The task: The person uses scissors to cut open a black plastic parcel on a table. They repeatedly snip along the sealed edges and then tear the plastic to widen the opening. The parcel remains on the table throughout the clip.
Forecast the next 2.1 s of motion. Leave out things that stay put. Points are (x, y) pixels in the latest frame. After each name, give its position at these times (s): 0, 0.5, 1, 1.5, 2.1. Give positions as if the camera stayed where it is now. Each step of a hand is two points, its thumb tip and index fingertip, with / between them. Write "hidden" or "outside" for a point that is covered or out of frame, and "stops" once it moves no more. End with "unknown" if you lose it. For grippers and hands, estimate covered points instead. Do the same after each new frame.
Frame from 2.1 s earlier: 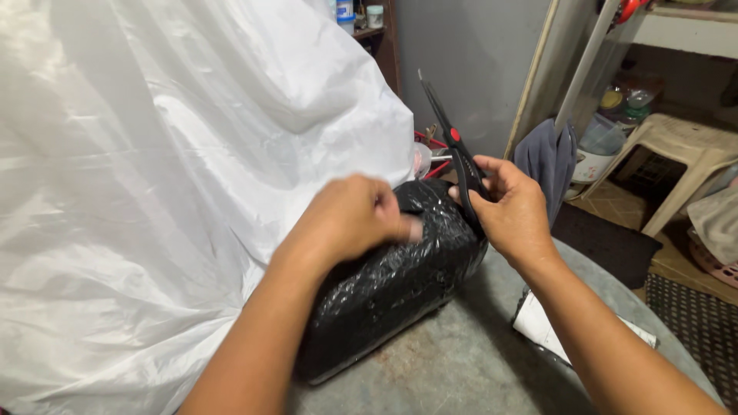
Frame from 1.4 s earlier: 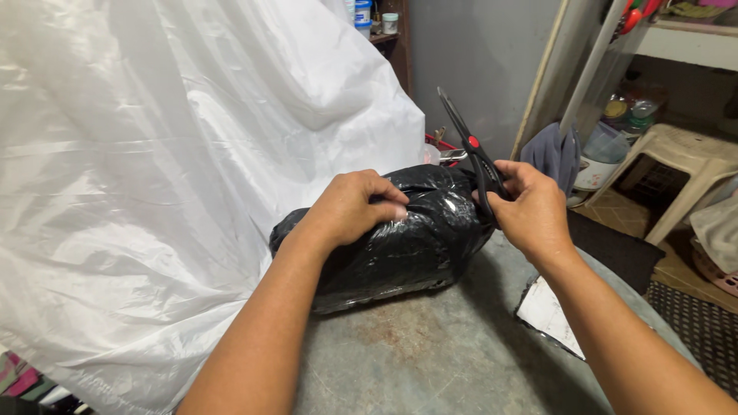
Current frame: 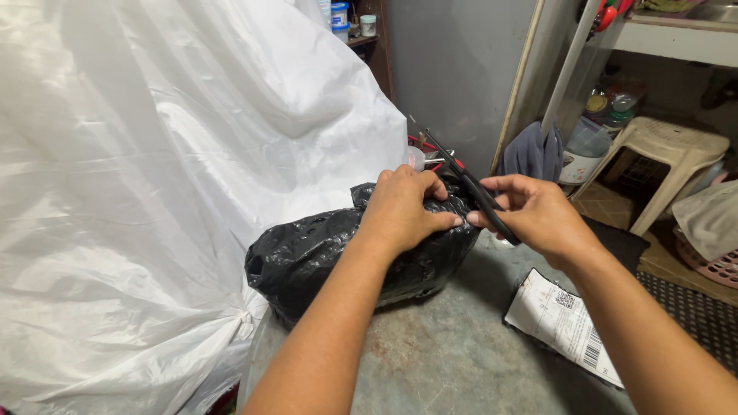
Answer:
black scissors with red pivot: (460, 167) (511, 200) (528, 197) (517, 192) (527, 194)
left hand: (452, 224)/(437, 198) (452, 213)/(427, 185) (459, 217)/(427, 180) (459, 219)/(434, 179) (456, 221)/(434, 179)
right hand: (475, 219)/(479, 190) (535, 253)/(534, 198) (572, 247)/(555, 191) (561, 240)/(541, 181) (577, 234)/(555, 183)

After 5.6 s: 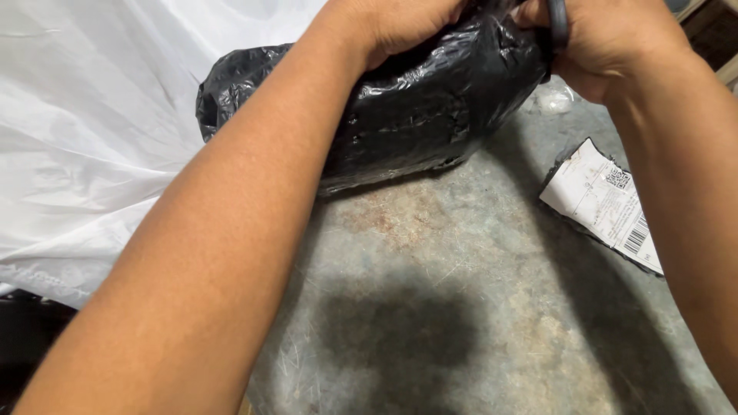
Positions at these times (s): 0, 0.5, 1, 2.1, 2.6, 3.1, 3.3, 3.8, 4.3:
black plastic parcel: (375, 104) (377, 106) (382, 99) (389, 99) (393, 104) (396, 100) (393, 96) (390, 101) (391, 103)
black scissors with red pivot: (557, 21) (532, 3) outside outside outside outside outside outside outside
left hand: outside/(470, 16) outside outside outside outside outside outside outside outside
right hand: (519, 8)/(523, 5) (509, 12)/outside (510, 5)/outside (628, 92)/outside (600, 69)/outside (588, 53)/outside (592, 46)/outside (604, 57)/outside (608, 46)/outside

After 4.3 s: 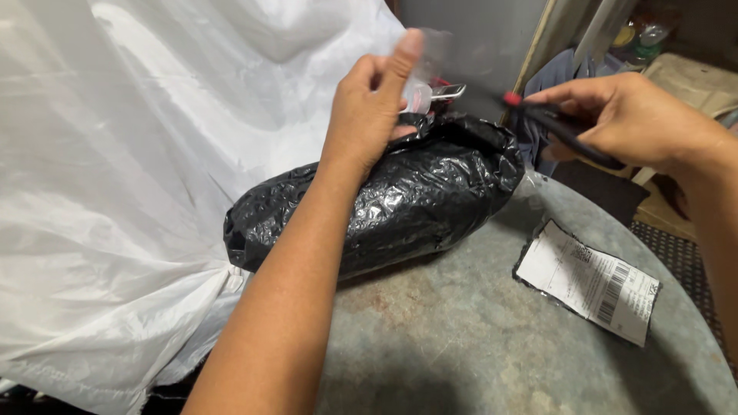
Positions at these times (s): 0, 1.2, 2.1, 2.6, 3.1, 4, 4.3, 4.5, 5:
black plastic parcel: (375, 202) (361, 204) (363, 201) (372, 197) (374, 199) (376, 200) (373, 197) (377, 208) (385, 238)
black scissors with red pivot: (513, 100) (476, 151) (498, 147) (565, 104) hidden hidden (510, 99) (515, 87) (521, 145)
strip of clear tape: (431, 52) (476, 173) (496, 185) (536, 159) hidden hidden hidden hidden hidden
left hand: (412, 48)/(409, 86) (483, 167)/(450, 72) (489, 185)/(450, 83) (472, 171)/(452, 114) (471, 153)/(454, 120) (461, 133)/(460, 118) (457, 130)/(456, 120) (464, 120)/(461, 114) (515, 213)/(495, 185)
right hand: (543, 150)/(524, 104) (496, 140)/(483, 105) (503, 153)/(478, 110) (554, 140)/(562, 117) (531, 175)/(535, 156) (541, 178)/(544, 153) (519, 151)/(527, 126) (514, 155)/(509, 139) (513, 181)/(501, 167)

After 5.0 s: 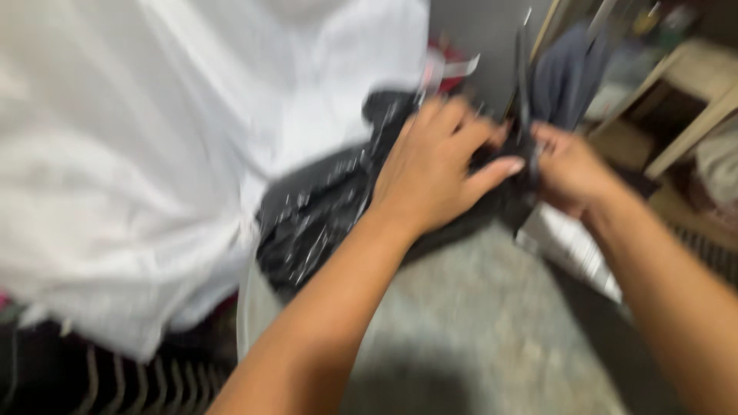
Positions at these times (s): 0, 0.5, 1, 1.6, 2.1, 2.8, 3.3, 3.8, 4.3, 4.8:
black plastic parcel: (386, 196) (371, 212) (364, 188) (361, 190) stops
black scissors with red pivot: (524, 98) (512, 151) (488, 157) (505, 237) stops
strip of clear tape: hidden hidden hidden hidden hidden hidden (464, 195) (473, 193) (481, 190) (529, 141)
left hand: (513, 167)/(496, 141) (486, 226)/(451, 151) (426, 174)/(449, 149) (428, 160)/(438, 154) (412, 213)/(451, 166) (416, 221)/(429, 184) (430, 228)/(431, 213) (425, 236)/(430, 196) (432, 233)/(424, 212) (454, 196)/(429, 168)
right hand: (513, 146)/(502, 133) (517, 221)/(512, 191) (485, 219)/(501, 186) (464, 187)/(476, 180) (452, 225)/(444, 200) (442, 223)/(445, 211) (477, 195)/(472, 200) (467, 203)/(463, 195) (498, 176)/(499, 183) (560, 142)/(560, 143)

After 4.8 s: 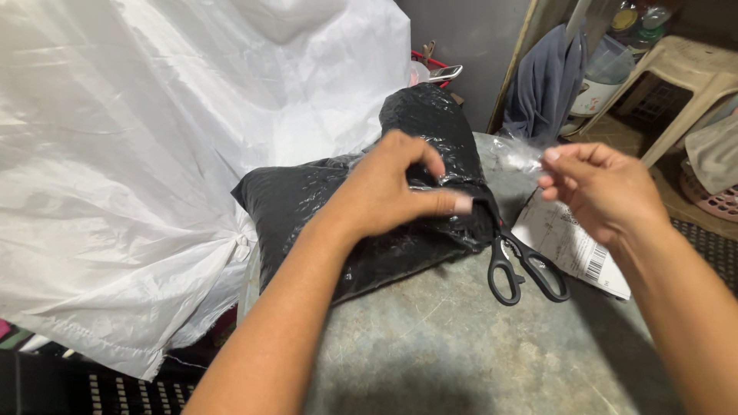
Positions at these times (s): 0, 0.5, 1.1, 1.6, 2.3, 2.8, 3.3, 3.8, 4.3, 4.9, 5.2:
black plastic parcel: (363, 210) (369, 211) (364, 209) (365, 211) (362, 209) (401, 199) (362, 210) (355, 220) (350, 221) stops
strip of clear tape: (525, 153) (528, 135) hidden hidden hidden hidden hidden hidden hidden hidden hidden
left hand: (455, 210)/(430, 183) (486, 170)/(455, 131) (483, 170)/(454, 129) (483, 170)/(454, 131) (405, 121)/(386, 118) (429, 201)/(386, 163) (451, 222)/(389, 156) (435, 227)/(412, 188) (458, 236)/(408, 179) (450, 231)/(422, 180) (457, 220)/(425, 179)
right hand: (555, 153)/(555, 155) (544, 130)/(544, 126) (504, 183)/(505, 173) (504, 176)/(512, 165) (440, 217)/(446, 147) (524, 142)/(495, 144) (487, 156)/(435, 169) (498, 176)/(538, 120) (516, 169)/(512, 143) (504, 170)/(503, 150) (509, 183)/(525, 128)

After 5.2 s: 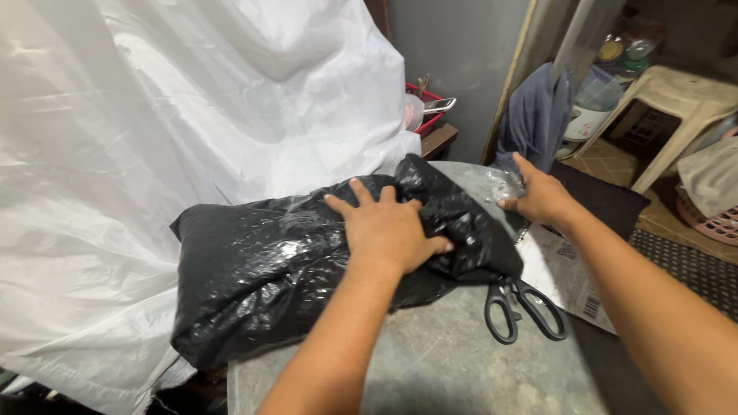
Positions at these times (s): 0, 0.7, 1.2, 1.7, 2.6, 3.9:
black plastic parcel: (340, 254) (334, 256) (331, 258) (330, 261) stops
crumpled wad of clear tape: (505, 188) (521, 179) (563, 199) (550, 198) (551, 174) (553, 202)
left hand: (449, 250)/(417, 207) (468, 217)/(423, 204) (468, 221)/(425, 200) (467, 222)/(423, 203) (466, 220)/(422, 202) (445, 210)/(419, 197)
right hand: (501, 206)/(516, 152) (525, 181)/(528, 171) (556, 193)/(557, 194) (558, 190)/(563, 185) (564, 160)/(566, 183) (560, 189)/(563, 201)

